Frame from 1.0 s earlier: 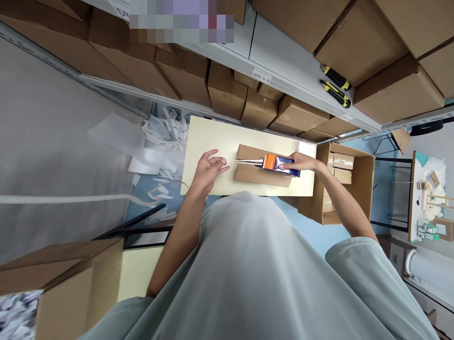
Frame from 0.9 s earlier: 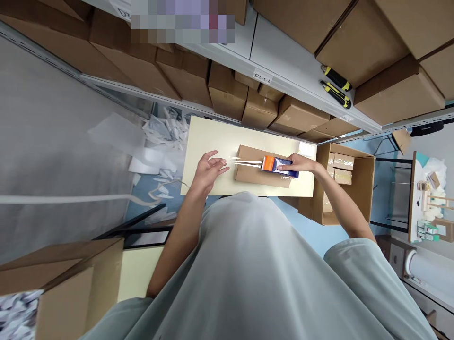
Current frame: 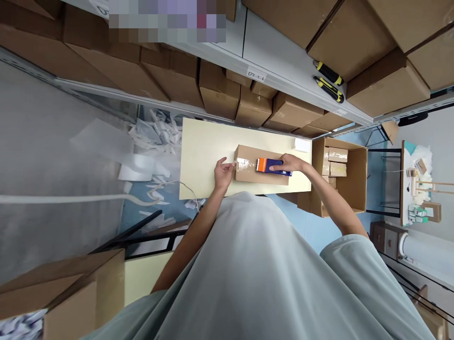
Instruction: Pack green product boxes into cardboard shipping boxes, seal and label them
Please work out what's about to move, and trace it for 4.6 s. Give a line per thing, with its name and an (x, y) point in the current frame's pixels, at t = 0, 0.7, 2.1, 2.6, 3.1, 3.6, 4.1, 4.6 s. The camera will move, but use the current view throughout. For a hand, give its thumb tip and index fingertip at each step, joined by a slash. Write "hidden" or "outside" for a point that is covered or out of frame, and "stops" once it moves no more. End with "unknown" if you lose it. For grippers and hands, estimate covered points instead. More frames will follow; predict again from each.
orange and blue tape dispenser: (272, 166) (273, 168) (309, 173) (312, 174) (311, 174) (296, 174) (307, 164) (308, 86)
small brown cardboard shipping box: (261, 165) (263, 166) (267, 165) (267, 166) (268, 167) (267, 166) (280, 167) (285, 171)
left hand: (234, 163)/(227, 158) (254, 162)/(247, 146) (259, 156)/(245, 144) (257, 157)/(247, 145) (258, 158)/(249, 146) (258, 159)/(249, 146) (283, 162)/(280, 155) (303, 103)/(311, 87)
right hand: (268, 171)/(281, 171) (266, 173)/(280, 174) (309, 177)/(315, 178) (315, 178)/(315, 178) (310, 178)/(314, 179) (298, 177)/(301, 178) (308, 169)/(312, 170) (313, 105)/(311, 96)

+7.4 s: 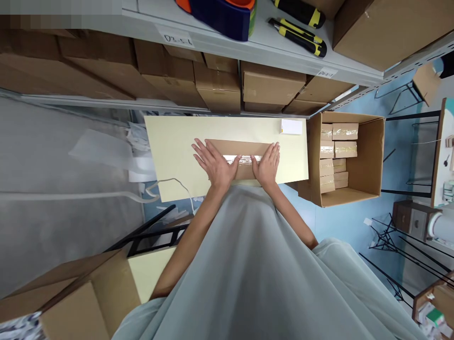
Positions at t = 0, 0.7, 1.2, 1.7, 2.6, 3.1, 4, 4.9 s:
white label with yellow mark: hidden hidden hidden hidden hidden hidden (289, 128) (302, 124)
left hand: (240, 153)/(206, 139) (215, 159)/(206, 146) unknown
right hand: (253, 154)/(273, 142) (263, 155)/(269, 148) (269, 165)/(268, 163) unknown

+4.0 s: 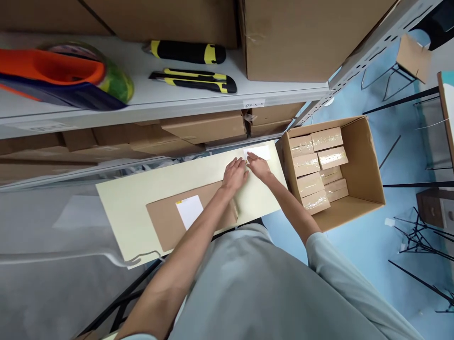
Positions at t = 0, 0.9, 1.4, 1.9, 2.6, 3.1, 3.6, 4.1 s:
white label with yellow mark: (258, 154) (271, 146) (278, 151) (279, 154) (251, 171) (166, 233) (176, 234) (181, 250)
left hand: (246, 171)/(245, 161) (259, 165)/(260, 152) (262, 165)/(267, 151) (262, 166)/(267, 151) (239, 175)/(245, 181) (131, 255)/(140, 253) (150, 276)/(166, 246) (144, 274)/(157, 257)
right hand: (249, 164)/(244, 159) (278, 144)/(278, 148) (288, 153)/(284, 159) (289, 157)/(285, 165) (259, 190)/(255, 182) (183, 243)/(183, 230) (165, 254)/(188, 238) (148, 264)/(178, 245)

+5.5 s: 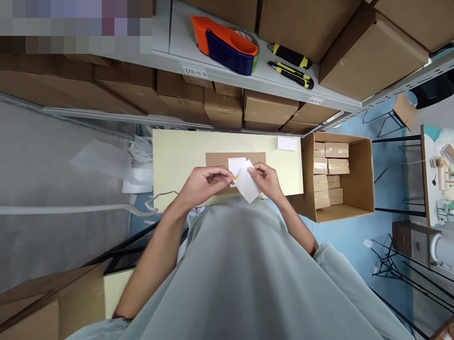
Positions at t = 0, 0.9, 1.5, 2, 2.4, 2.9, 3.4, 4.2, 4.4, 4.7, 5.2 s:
white label with yellow mark: (247, 181) (233, 176) (165, 172) (157, 173) (177, 164) (228, 168) (249, 166) (241, 177) (239, 178) (224, 187) (236, 176)
translucent label backing paper: hidden (231, 176) (154, 168) outside hidden hidden hidden hidden hidden hidden hidden
left hand: (234, 178)/(230, 182) (229, 178)/(229, 179) (132, 173)/(136, 174) (0, 138)/outside (108, 129)/(99, 132) (222, 177)/(223, 177) (243, 174)/(244, 174) (234, 176)/(230, 180) (230, 177)/(227, 179) (224, 187)/(221, 177) (227, 179)/(226, 183)
right hand: (247, 168)/(248, 174) (233, 175)/(235, 179) (182, 178)/(194, 182) (165, 171)/(185, 177) (192, 170)/(205, 175) (235, 169)/(238, 175) (254, 167)/(255, 172) (250, 174)/(253, 178) (249, 179)/(251, 184) (232, 202)/(234, 205) (244, 177)/(247, 181)

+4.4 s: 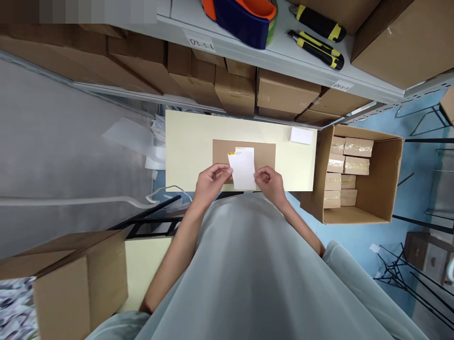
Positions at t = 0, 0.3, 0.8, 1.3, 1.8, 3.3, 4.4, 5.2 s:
white label with yellow mark: (243, 171) (227, 178) (240, 168) (244, 163) stops
left hand: (233, 169)/(231, 170) (228, 178)/(226, 167) (232, 170)/(231, 173) (235, 163)/(234, 168) (236, 163)/(236, 166) (237, 175)/(236, 157) (235, 169)/(231, 151) (218, 167)/(221, 166)
right hand: (253, 174)/(256, 178) (233, 196)/(235, 199) (249, 170)/(252, 175) (254, 165)/(253, 168) (254, 165)/(253, 167) (254, 174)/(254, 159) (252, 168)/(253, 154) (266, 174)/(265, 167)

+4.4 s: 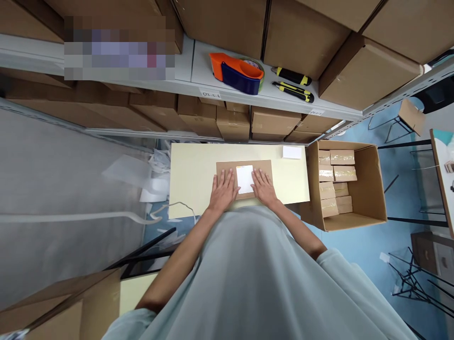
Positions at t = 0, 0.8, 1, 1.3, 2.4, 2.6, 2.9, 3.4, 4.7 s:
orange and blue tape dispenser: (238, 74) (238, 74) (238, 74) (238, 74) (229, 72) (228, 77) (253, 137) (261, 173) (267, 184)
small brown cardboard shipping box: (244, 179) (244, 179) (240, 175) (234, 167) stops
white label with yellow mark: (245, 179) (245, 178) (241, 174) (235, 166) stops
left hand: (238, 186)/(233, 171) (223, 186)/(224, 186) (222, 187)/(220, 183) (215, 180)/(214, 176) (233, 94)/(230, 75) (232, 111)/(231, 96) (244, 153)/(244, 150) (253, 180)/(251, 176) (261, 178)/(264, 173)
right hand: (253, 184)/(252, 172) (266, 188)/(264, 182) (264, 185)/(262, 179) (257, 178)/(257, 172) (236, 83)/(239, 73) (236, 92)/(240, 83) (248, 144)/(248, 143) (256, 179)/(253, 174) (266, 197)/(264, 187)

